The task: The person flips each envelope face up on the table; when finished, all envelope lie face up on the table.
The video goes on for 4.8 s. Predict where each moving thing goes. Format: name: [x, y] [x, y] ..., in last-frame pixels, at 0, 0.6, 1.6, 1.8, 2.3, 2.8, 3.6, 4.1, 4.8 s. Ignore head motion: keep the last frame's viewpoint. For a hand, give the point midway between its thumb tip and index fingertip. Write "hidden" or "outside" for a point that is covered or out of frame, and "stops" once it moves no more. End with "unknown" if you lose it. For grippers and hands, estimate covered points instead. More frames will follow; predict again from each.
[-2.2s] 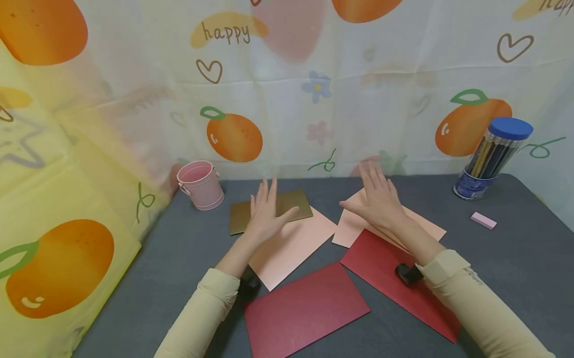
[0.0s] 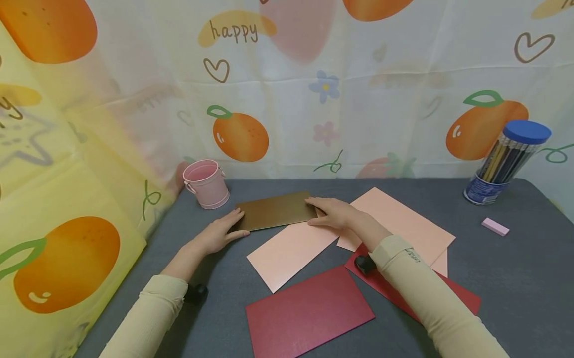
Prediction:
gold-brown envelope: [276, 211] [276, 207] [277, 203] [278, 203] [279, 205] [279, 201] [285, 194] stops
left hand: [241, 222] [242, 217] [235, 209] [233, 207] [238, 212] [238, 214] [241, 204] [244, 202] [248, 203]
right hand: [302, 211] [303, 207] [310, 199] [316, 200] [317, 204] [316, 210] [315, 198] stops

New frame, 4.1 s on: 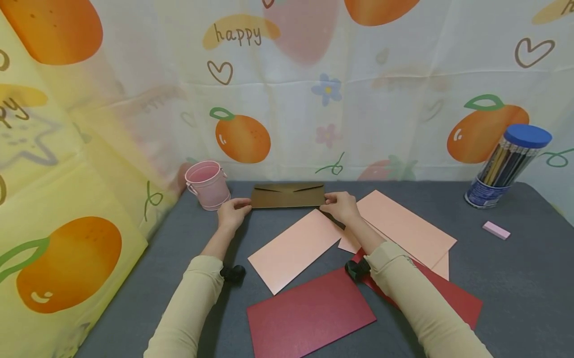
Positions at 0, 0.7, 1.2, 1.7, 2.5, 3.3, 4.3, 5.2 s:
left hand: [245, 203] [249, 204] [250, 204] [250, 203] [261, 213] [274, 263] [272, 267] [260, 280]
right hand: [318, 200] [319, 199] [319, 200] [321, 200] [321, 202] [315, 231] unknown

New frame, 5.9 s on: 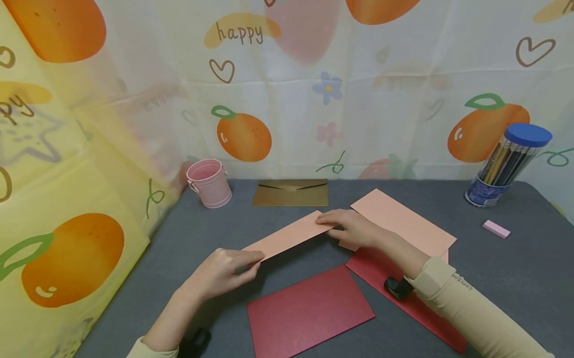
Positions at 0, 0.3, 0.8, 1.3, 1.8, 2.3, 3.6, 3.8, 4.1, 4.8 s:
light pink envelope: [287, 238] [291, 234] [287, 231] [287, 225] [286, 222] [285, 220] [286, 224] stops
left hand: [255, 261] [253, 252] [245, 239] [243, 232] [242, 234] [238, 221] [241, 227] [242, 229] [244, 231] [247, 232]

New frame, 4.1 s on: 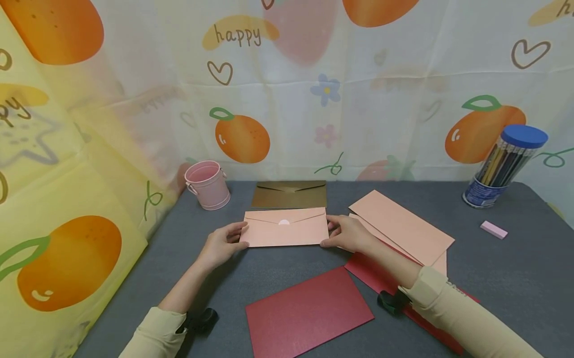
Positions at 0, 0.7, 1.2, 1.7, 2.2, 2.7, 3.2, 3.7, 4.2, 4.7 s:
left hand: [243, 232] [246, 233] [247, 235] [247, 236] [259, 239] [289, 283] [294, 320] [293, 324] [291, 324] [284, 319]
right hand: [318, 228] [317, 230] [316, 233] [317, 231] [317, 228] [320, 256] [334, 295] stops

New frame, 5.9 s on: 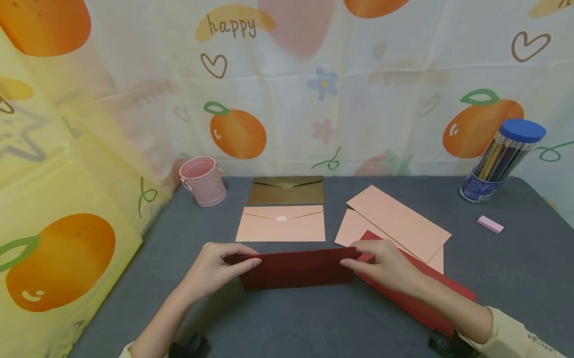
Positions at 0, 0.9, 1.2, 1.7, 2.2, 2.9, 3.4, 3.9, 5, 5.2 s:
dark red envelope: [297, 268] [281, 265] [277, 267] [276, 269] stops
left hand: [254, 260] [233, 238] [231, 241] [231, 245] [232, 248] [232, 247] [232, 248] [241, 246] [332, 235] [346, 233]
right hand: [344, 265] [315, 253] [311, 254] [310, 255] [310, 256] [309, 255] [308, 257] [314, 256] [392, 230] [399, 233]

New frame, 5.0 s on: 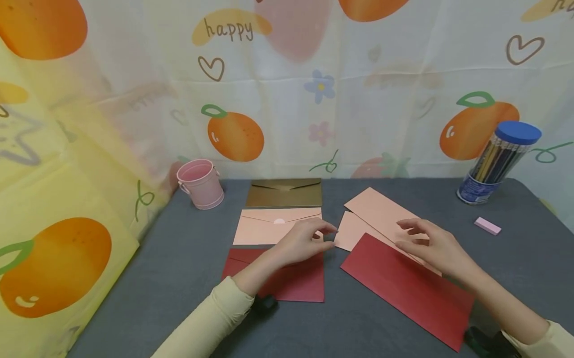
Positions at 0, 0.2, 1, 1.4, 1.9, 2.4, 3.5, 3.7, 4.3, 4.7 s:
left hand: [330, 238] [344, 235] [349, 207] [349, 206] [344, 204] [345, 205] [353, 198] [354, 195] [347, 197] [346, 199]
right hand: [390, 232] [397, 235] [407, 242] stops

